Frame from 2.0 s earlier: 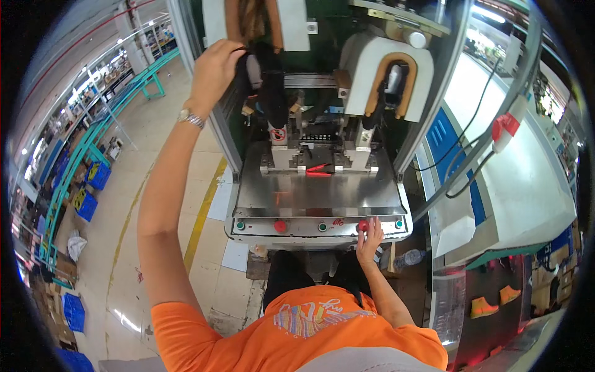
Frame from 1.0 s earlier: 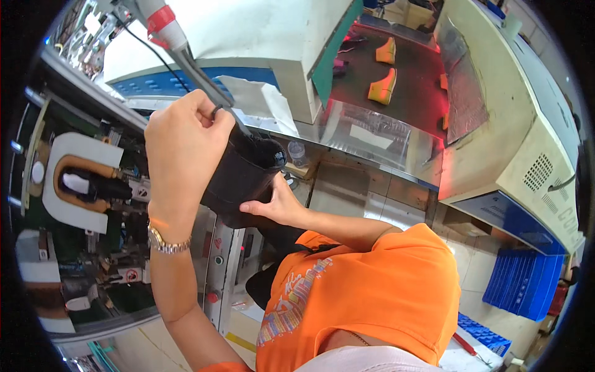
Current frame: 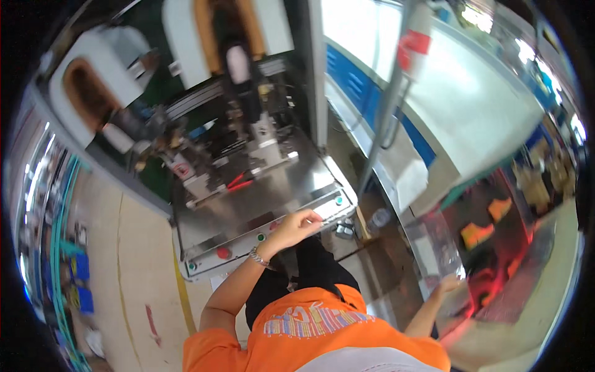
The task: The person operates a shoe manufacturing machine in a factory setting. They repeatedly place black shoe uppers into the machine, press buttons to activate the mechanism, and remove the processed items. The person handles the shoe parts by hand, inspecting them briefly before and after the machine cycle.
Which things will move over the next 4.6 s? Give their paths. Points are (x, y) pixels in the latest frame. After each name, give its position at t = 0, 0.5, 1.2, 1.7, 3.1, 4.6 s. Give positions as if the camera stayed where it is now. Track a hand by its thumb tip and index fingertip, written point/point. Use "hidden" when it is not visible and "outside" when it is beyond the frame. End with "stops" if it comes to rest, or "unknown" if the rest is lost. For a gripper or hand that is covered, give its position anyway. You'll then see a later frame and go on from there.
black leather shoe upper: (244, 82) (244, 82) (263, 96) (357, 190) (331, 213) (322, 211)
left hand: (318, 225)/(319, 222) (288, 255)/(291, 250) (276, 253)/(278, 248) (259, 235)/(278, 223) (312, 224)/(316, 225) (282, 229)/(301, 222)
right hand: (455, 274)/(458, 274) (348, 164)/(347, 160) (265, 67)/(276, 88) (384, 122)/(388, 135) (342, 191)/(344, 183) (333, 180)/(332, 155)

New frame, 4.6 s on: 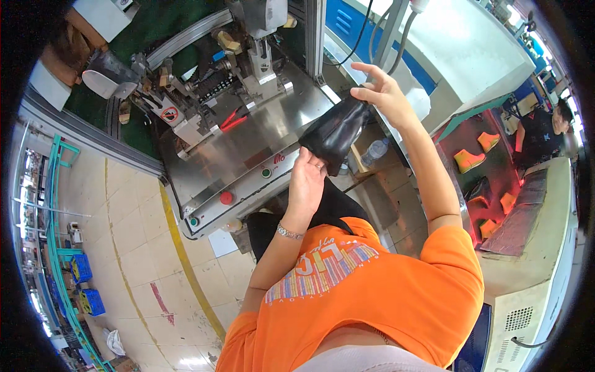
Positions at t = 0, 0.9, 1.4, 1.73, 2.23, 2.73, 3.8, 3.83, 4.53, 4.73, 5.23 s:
black leather shoe upper: (336, 133) (341, 148) (328, 157) (329, 144) (333, 142) (357, 113) (329, 141) (333, 139) (418, 186) (500, 150) (496, 148)
left hand: (301, 149)/(320, 140) (317, 150)/(336, 142) (338, 161)/(335, 153) (305, 146)/(324, 136) (299, 144)/(327, 134) (333, 148)/(343, 142) (328, 127)/(333, 129) (332, 127)/(338, 130) (336, 151)/(345, 147) (322, 148)/(329, 147) (299, 156)/(306, 153)
right hand: (355, 91)/(351, 69) (359, 114)/(353, 83) (348, 122)/(338, 99) (354, 99)/(344, 84) (359, 103)/(349, 77) (376, 83)/(361, 57) (368, 201)/(379, 165) (374, 197)/(384, 164) (468, 197)/(459, 192) (514, 176)/(506, 165) (420, 161)/(416, 157)

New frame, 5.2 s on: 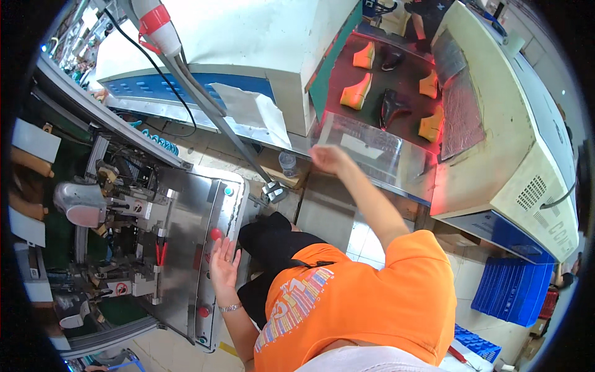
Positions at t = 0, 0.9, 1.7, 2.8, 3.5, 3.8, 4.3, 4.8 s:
left hand: (215, 249)/(219, 239) (212, 276)/(202, 274) (211, 270)/(200, 268) (209, 273)/(200, 270) stops
right hand: (319, 146)/(314, 146) (230, 173)/(229, 168) (237, 161)/(233, 159) (232, 167)/(230, 165) unknown

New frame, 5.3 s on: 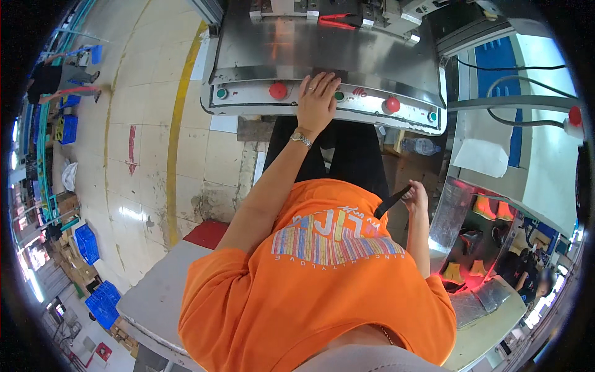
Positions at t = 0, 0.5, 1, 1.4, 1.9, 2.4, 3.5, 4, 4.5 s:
left hand: (332, 95)/(338, 80) (330, 92)/(338, 78) (327, 90)/(333, 77) (326, 89)/(332, 78) (318, 88)/(322, 77) (319, 89)/(326, 77) (331, 88)/(331, 77) (339, 84)/(337, 75) (344, 87)/(341, 74)
right hand: (412, 181)/(416, 178) (440, 114)/(441, 111) (436, 117)/(440, 113) (439, 122)/(444, 120) (451, 221)/(455, 223) (469, 214)/(469, 217) (441, 114)/(440, 112) (449, 109)/(447, 110) (450, 111)/(449, 114)

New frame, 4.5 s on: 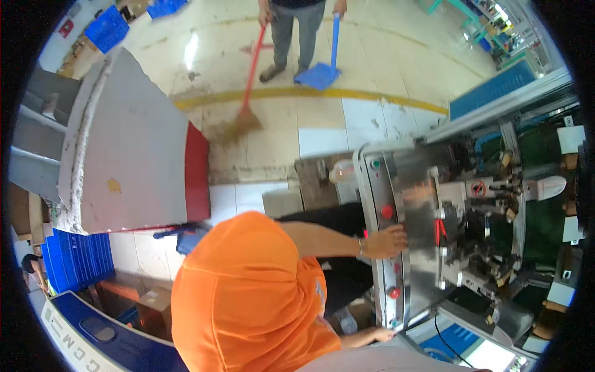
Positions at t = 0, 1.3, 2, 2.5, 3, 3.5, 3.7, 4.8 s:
left hand: (396, 254)/(405, 248) (398, 252)/(405, 247) (399, 246)/(402, 243) (401, 244)/(402, 240) (417, 245)/(407, 240) (413, 240)/(408, 236) stops
right hand: (394, 329)/(391, 330) (396, 329)/(392, 328) (393, 330)/(391, 329) (397, 327)/(390, 325) (406, 327)/(398, 324) stops

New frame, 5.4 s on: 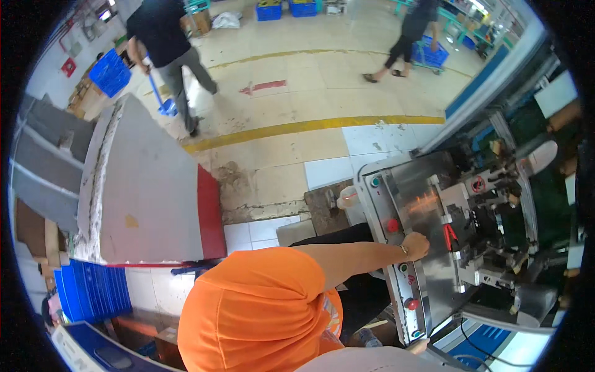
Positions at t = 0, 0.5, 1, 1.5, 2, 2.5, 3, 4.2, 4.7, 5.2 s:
black leather shoe upper: hidden hidden hidden outside outside outside outside outside (441, 306) (426, 324)
left hand: (425, 252)/(419, 250) (427, 251)/(418, 249) (422, 254)/(415, 251) (426, 242)/(418, 234) (421, 237)/(414, 232) outside outside outside (431, 320)/(444, 303) (465, 289)/(455, 302)
right hand: (428, 338)/(420, 341) (428, 339)/(419, 342) (424, 340)/(418, 341) (423, 336)/(418, 333) outside outside outside outside (447, 343)/(449, 326) (464, 336)/(462, 323)

